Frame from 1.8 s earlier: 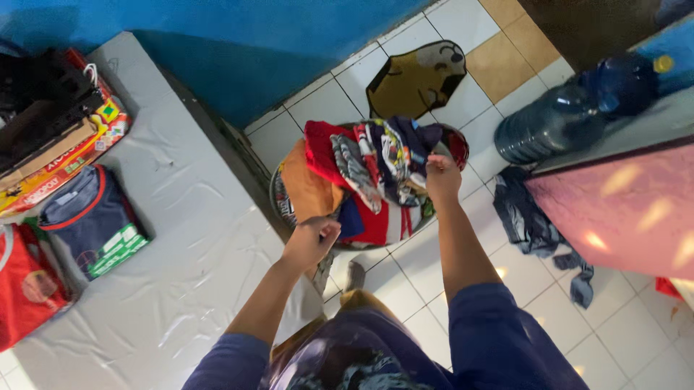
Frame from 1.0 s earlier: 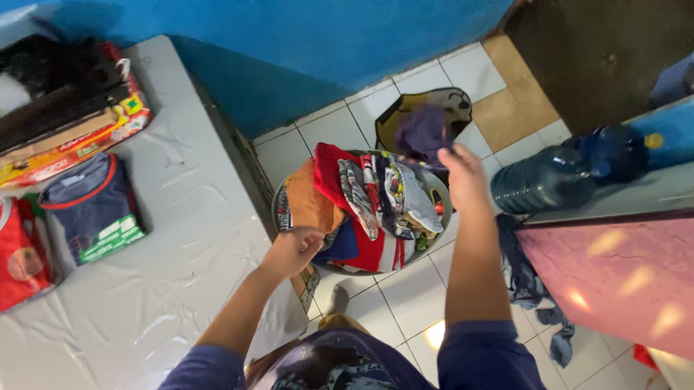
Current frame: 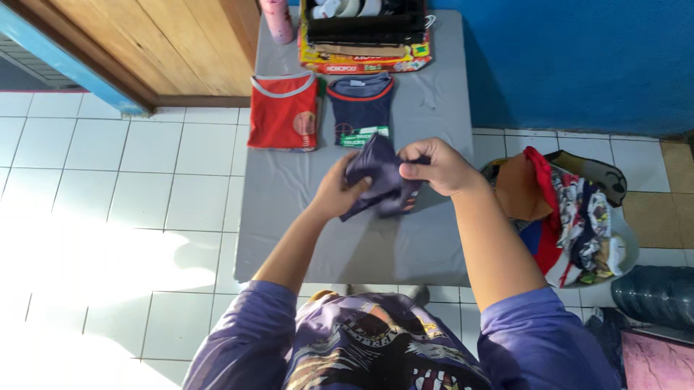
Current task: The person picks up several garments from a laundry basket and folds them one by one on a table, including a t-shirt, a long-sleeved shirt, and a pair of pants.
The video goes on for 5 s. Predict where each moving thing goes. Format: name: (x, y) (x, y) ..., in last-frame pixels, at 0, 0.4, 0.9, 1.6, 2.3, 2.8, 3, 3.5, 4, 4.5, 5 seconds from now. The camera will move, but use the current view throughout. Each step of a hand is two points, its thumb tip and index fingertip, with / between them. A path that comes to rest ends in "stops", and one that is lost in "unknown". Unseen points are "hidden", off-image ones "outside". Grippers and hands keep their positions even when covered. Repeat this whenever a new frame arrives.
navy long-sleeved shirt with truck print: (382, 179) (375, 182) (332, 163) (351, 175) (345, 172) (349, 199) (354, 199) (352, 198) (356, 195) (343, 171) (344, 170)
left hand: (368, 179)/(358, 156) (360, 159)/(369, 156) (280, 130)/(287, 132) (293, 148)/(283, 139) (276, 203)/(271, 207) (280, 227)/(272, 227) (309, 230)/(308, 204) (287, 119)/(270, 107) (302, 257)/(285, 262) (278, 210)/(270, 212) (295, 258)/(291, 261)
right hand: (400, 171)/(425, 170) (382, 185)/(406, 145) (388, 199)/(388, 191) (411, 183)/(426, 173) (392, 223)/(399, 212) (414, 243)/(430, 221) (408, 231)/(423, 208) (411, 232)/(429, 215) (415, 234)/(428, 228) (410, 203)/(420, 194) (406, 218)/(401, 204)

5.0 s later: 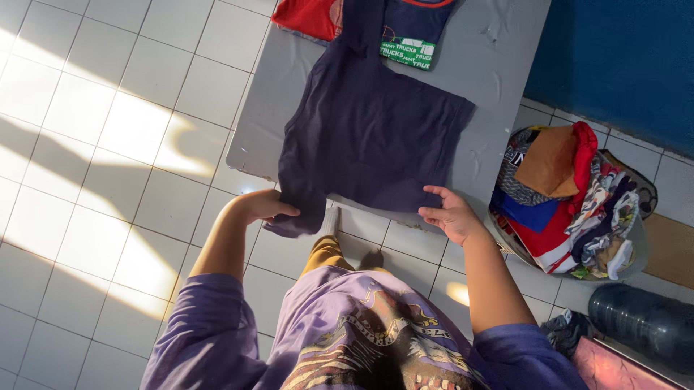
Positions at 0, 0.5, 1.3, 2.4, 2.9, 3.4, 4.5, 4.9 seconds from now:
navy long-sleeved shirt with truck print: (374, 135) (386, 139) (403, 161) (400, 162) (400, 163) (390, 168) (381, 176) (381, 189)
left hand: (295, 215)/(290, 214) (304, 84)/(318, 92) (311, 188)/(302, 188) (328, 180)/(327, 162) (314, 187)/(319, 177) (301, 187)/(307, 185) (354, 77)/(349, 72) (330, 157)/(342, 148)
right hand: (423, 209)/(423, 191) (469, 180)/(458, 194) (466, 213)/(487, 206) (431, 93)/(448, 85) (470, 222)/(462, 213) (418, 216)/(430, 220) (462, 167)/(471, 163) (465, 210)/(470, 203)

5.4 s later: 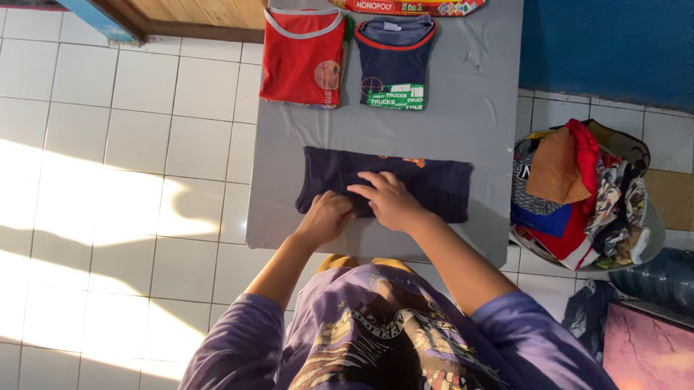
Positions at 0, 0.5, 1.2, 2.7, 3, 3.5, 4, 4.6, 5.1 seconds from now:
navy long-sleeved shirt with truck print: (385, 186) (384, 188) (381, 191) (348, 182) (355, 181) (403, 115) (391, 63) (386, 45) (400, 67)
left hand: (351, 217)/(349, 213) (360, 216)/(370, 201) (324, 166)/(321, 146) (310, 181)/(293, 163) (339, 173)/(340, 182) (380, 125)/(390, 115) (366, 99)/(364, 98) (380, 98)/(372, 73) (367, 140)/(365, 107)
right hand: (372, 202)/(354, 184) (395, 222)/(391, 209) (434, 190)/(456, 180) (374, 189)/(385, 181) (367, 187)/(367, 176) (415, 128)/(432, 114) (399, 104)/(413, 96) (388, 92)/(395, 69) (402, 138)/(408, 112)

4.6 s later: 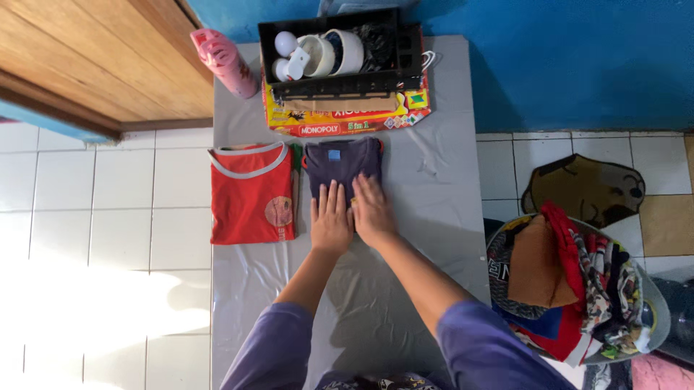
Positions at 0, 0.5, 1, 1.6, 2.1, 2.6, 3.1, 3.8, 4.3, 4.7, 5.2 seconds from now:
navy long-sleeved shirt with truck print: (343, 173) (363, 190) stops
white and light blue striped t-shirt: (639, 299) (639, 299) (639, 299) (639, 299) (633, 299) outside outside (399, 354) (357, 309) (337, 333) (369, 314)
left hand: (350, 209)/(338, 183) (344, 245)/(336, 212) (418, 292)/(418, 288) (541, 315)/(534, 309) (578, 327)/(569, 322) (603, 319)/(595, 314) (602, 307)/(594, 280) (331, 321)/(332, 307) (308, 323)/(315, 310) (267, 365)/(279, 333) (230, 290)/(228, 268)
right hand: (357, 201)/(361, 177) (379, 245)/(383, 216) (454, 299)/(455, 290) (602, 307)/(602, 305) (619, 270)/(621, 255) outside outside (479, 308)/(470, 297) (342, 357)/(332, 311) (398, 313)/(396, 305) (519, 212)/(505, 205)

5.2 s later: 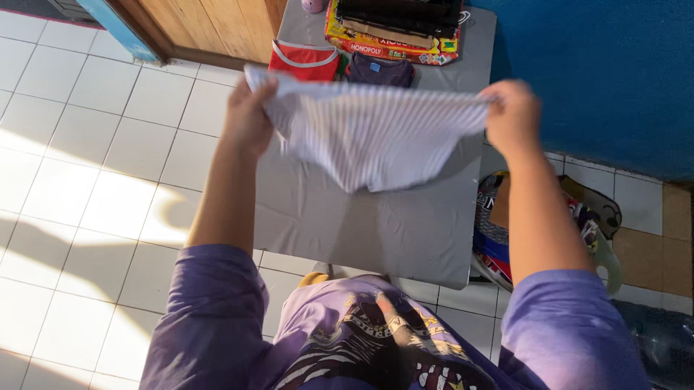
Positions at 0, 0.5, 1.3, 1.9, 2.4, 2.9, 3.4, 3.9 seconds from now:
white and light blue striped t-shirt: (371, 132) (351, 164) (356, 166) (354, 175) (361, 177) (369, 182) (367, 185) (366, 197)
left hand: (273, 82)/(274, 70) (272, 214)/(270, 203) (286, 190)/(271, 178) (271, 202)/(269, 199) (291, 192)/(280, 179) (309, 181)/(301, 173) (295, 191)/(294, 177) (312, 154)/(311, 147)
right hand: (494, 98)/(485, 91) (446, 214)/(437, 209) (424, 203)/(431, 194) (430, 232)/(428, 226) (397, 192)/(400, 182) (332, 184)/(337, 172) (375, 200)/(374, 193) (410, 158)/(424, 137)

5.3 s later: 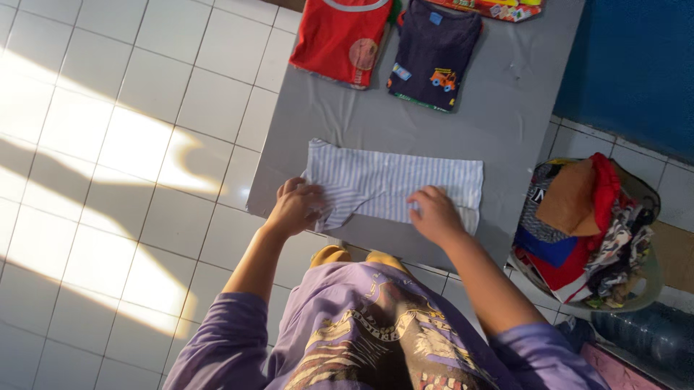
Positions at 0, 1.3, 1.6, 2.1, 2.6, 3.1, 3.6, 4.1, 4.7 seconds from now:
white and light blue striped t-shirt: (393, 188) (390, 191) (386, 193) (353, 199) (356, 196) (362, 170) (367, 109) (347, 75) (345, 78)
left hand: (318, 217)/(323, 203) (356, 199)/(349, 168) (396, 207)/(391, 191) (374, 196)/(368, 194) (351, 199)/(342, 195) (360, 158)/(372, 159) (331, 118)/(357, 92) (314, 111)/(306, 98) (334, 113)/(329, 86)
right hand: (414, 211)/(412, 202) (458, 203)/(482, 203) (451, 207)/(453, 197) (419, 223)/(413, 210) (392, 208)/(400, 197) (374, 208)/(362, 187) (391, 115)/(392, 105) (367, 113)/(389, 99) (355, 135)/(357, 109)

